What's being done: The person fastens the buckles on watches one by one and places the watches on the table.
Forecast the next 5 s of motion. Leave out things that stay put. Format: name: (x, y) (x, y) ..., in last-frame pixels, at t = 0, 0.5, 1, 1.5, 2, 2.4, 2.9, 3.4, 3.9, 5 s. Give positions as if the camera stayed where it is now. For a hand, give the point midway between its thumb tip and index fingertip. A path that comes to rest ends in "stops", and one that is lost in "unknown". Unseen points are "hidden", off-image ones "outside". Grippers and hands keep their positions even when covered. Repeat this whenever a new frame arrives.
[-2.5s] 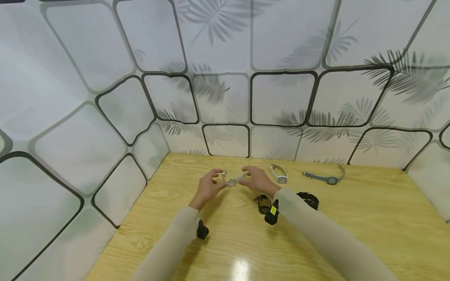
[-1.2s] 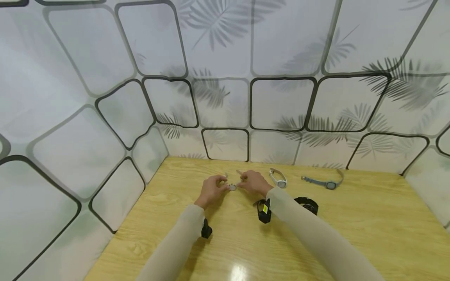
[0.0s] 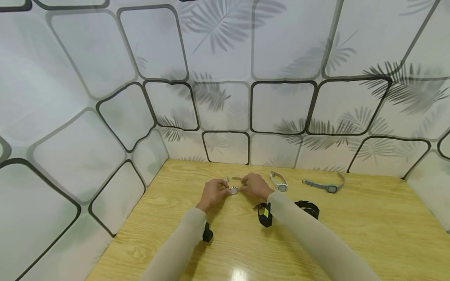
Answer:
white-strap watch with round metal case: (233, 190) (234, 189) (236, 186) (239, 187) (241, 187) (241, 188) (242, 189) (244, 190) (246, 192) (247, 196)
left hand: (230, 190) (230, 189) (233, 185) (234, 187) (236, 185) (236, 184) (237, 182) (239, 183) (241, 183) (243, 187)
right hand: (239, 186) (240, 184) (243, 179) (245, 180) (246, 180) (247, 180) (248, 182) (250, 182) (251, 180) (254, 181)

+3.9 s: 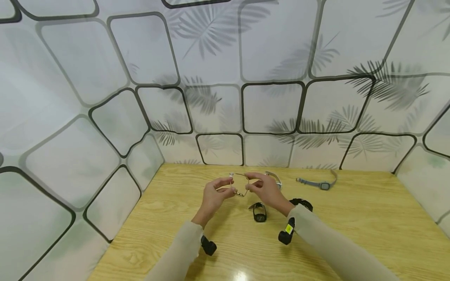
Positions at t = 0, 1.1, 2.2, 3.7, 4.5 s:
white-strap watch with round metal case: (240, 192) (241, 196) (242, 201) (242, 205) (241, 207)
right hand: (245, 180) (248, 181) (248, 186) (246, 189) (244, 192)

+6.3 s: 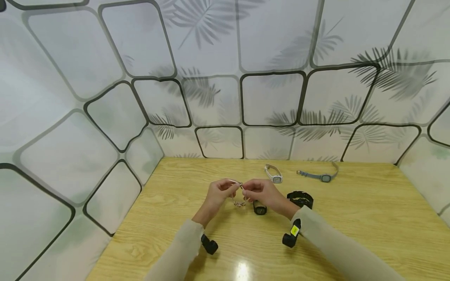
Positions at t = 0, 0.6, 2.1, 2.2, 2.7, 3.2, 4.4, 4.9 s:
white-strap watch with round metal case: (239, 201) (239, 202) (238, 188) (237, 188) (238, 187) (239, 191) stops
right hand: (242, 189) (243, 191) (242, 178) (240, 179) (238, 183) (245, 177) stops

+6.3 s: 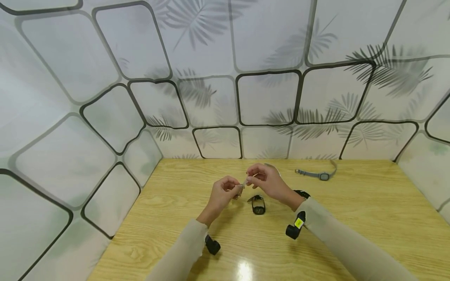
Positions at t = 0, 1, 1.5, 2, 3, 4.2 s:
right hand: (246, 176) (243, 179) (245, 179) (244, 178) (243, 185) (243, 184)

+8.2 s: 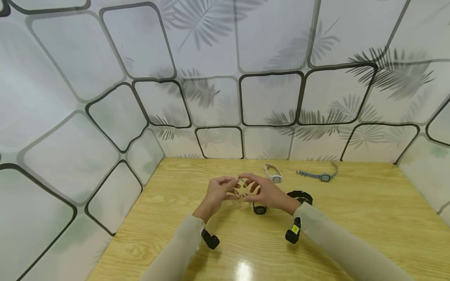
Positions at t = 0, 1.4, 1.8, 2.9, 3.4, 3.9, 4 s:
white-strap watch with round metal case: (243, 192) (243, 191) (243, 192) (236, 186) (230, 185) stops
left hand: (239, 180) (240, 186) (240, 187) (232, 184) (228, 182) (225, 181) (224, 181)
right hand: (240, 187) (243, 186) (244, 186) (236, 183) (230, 182) stops

